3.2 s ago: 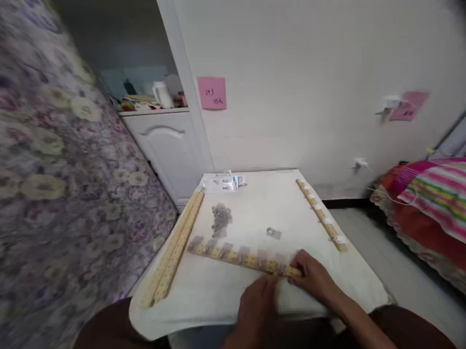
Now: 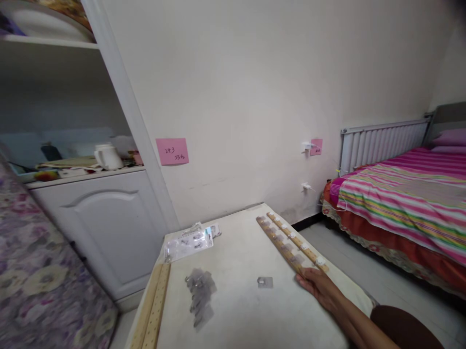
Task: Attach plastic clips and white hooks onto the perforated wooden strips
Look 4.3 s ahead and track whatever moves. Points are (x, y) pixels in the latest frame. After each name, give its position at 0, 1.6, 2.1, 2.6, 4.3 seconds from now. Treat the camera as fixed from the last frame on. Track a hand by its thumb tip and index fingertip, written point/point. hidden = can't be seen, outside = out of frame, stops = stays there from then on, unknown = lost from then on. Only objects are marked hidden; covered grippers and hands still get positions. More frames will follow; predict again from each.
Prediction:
wooden strip filled with clips: (280, 242) (287, 244) (287, 252) stops
perforated wooden strip: (158, 302) (158, 302) outside outside outside
right hand: (300, 270)/(305, 273) (306, 283)/(311, 281) (319, 293)/(321, 290) unknown

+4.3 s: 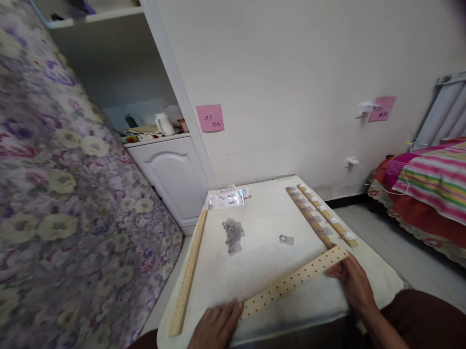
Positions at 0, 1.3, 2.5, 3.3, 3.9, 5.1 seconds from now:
perforated wooden strip: (293, 281) (280, 278) (277, 284) (280, 287) stops
clear plastic clip: (286, 239) (286, 239) (274, 244) (212, 295) stops
left hand: (223, 332)/(239, 307) (226, 298)/(228, 279) (207, 294)/(210, 280) (203, 314)/(207, 305) (207, 311)/(212, 305) (208, 310)/(212, 305)
right hand: (340, 255)/(333, 248) (336, 268)/(336, 262) (279, 243)/(281, 246) (212, 287)/(210, 291) (212, 288)/(210, 292) (216, 298)/(211, 286)

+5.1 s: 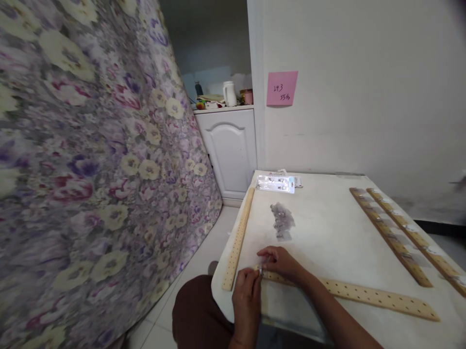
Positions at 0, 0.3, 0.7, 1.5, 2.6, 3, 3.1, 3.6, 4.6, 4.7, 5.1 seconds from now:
perforated wooden strip: (339, 289) (339, 289) (339, 289) (340, 289) (336, 287) (341, 289) (343, 291) (343, 291) (347, 292) stops
clear plastic clip: hidden hidden hidden hidden (282, 237) (281, 254) (281, 262) (278, 274) (284, 275) stops
left hand: (259, 276)/(262, 274) (260, 276)/(264, 275) (260, 276)/(263, 275) (260, 277)/(263, 276) (253, 281)/(255, 270) (253, 284)/(256, 275) (255, 291)/(258, 281) (266, 304)/(273, 284) (272, 307)/(281, 282) stops
right hand: (264, 269)/(258, 256) (265, 270)/(258, 256) (266, 270)/(259, 256) (265, 270)/(259, 254) (289, 237)/(290, 238) (286, 244)/(287, 249) (282, 250)/(285, 254) (278, 261)/(279, 264) (283, 262)/(285, 266) stops

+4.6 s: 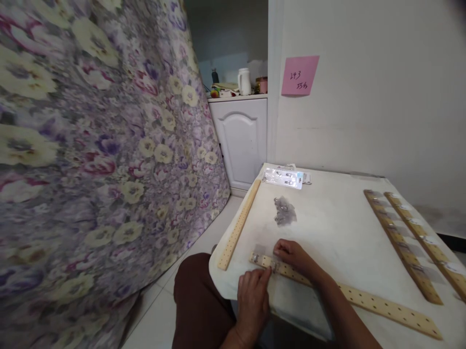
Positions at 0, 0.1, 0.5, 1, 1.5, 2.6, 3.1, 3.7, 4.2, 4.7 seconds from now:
clear plastic clip: hidden hidden hidden hidden hidden hidden hidden (287, 220) (288, 221) (293, 237)
right hand: (277, 252)/(279, 256) (277, 252)/(278, 257) (276, 251)/(277, 256) (276, 252)/(278, 256) (276, 252)/(277, 256) (275, 262)/(273, 252) (283, 244)/(283, 245) (291, 215)/(292, 220) (294, 219)/(295, 224) (314, 271)/(313, 263)

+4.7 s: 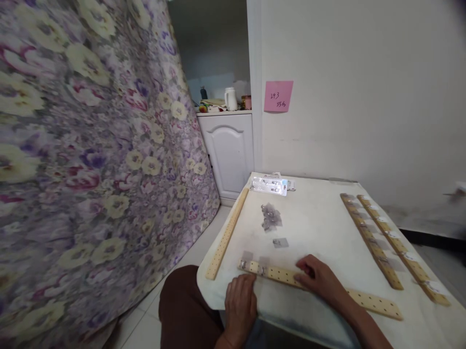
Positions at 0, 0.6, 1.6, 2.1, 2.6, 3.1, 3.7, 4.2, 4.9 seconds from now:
perforated wooden strip: (315, 284) (312, 293) (301, 289) (301, 287) (300, 286) (299, 287) (300, 288) (300, 293) (299, 287)
clear plastic clip: (262, 266) (262, 266) (256, 251) (258, 250) stops
left hand: (248, 292)/(256, 279) (249, 287)/(254, 276) (251, 262)/(254, 260) (252, 260)/(254, 261) (251, 264)/(255, 256) (250, 267)/(255, 257) (249, 267)/(255, 258) (248, 266)/(253, 257) (248, 265)/(251, 257)
right hand: (298, 273)/(298, 266) (294, 284)/(295, 280) (269, 250)/(270, 255) (271, 249)/(271, 256) (271, 248)/(272, 255) (270, 251)/(270, 252) (266, 258)/(257, 258) (276, 251)/(267, 247) (285, 247)/(284, 240)

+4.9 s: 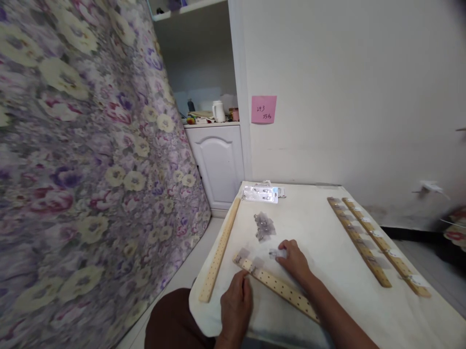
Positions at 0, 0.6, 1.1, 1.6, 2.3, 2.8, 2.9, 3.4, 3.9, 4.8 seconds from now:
clear plastic clip: (277, 253) (278, 253) (273, 276) stops
left hand: (245, 282)/(248, 272) (248, 284)/(251, 277) (258, 300)/(263, 285) (259, 304)/(267, 286) (259, 305)/(268, 286) (259, 304)/(267, 285) (259, 304)/(268, 285) (259, 304)/(268, 286) (260, 303)/(268, 286) (260, 300)/(264, 285)
right hand: (281, 258)/(280, 251) (282, 251)/(281, 254) (271, 270)/(266, 273) (273, 273)/(268, 270) (276, 274)/(271, 271) (276, 274)/(271, 271) (276, 274)/(271, 271) (274, 274)/(271, 272) (273, 278)/(271, 271) (300, 311)/(299, 297)

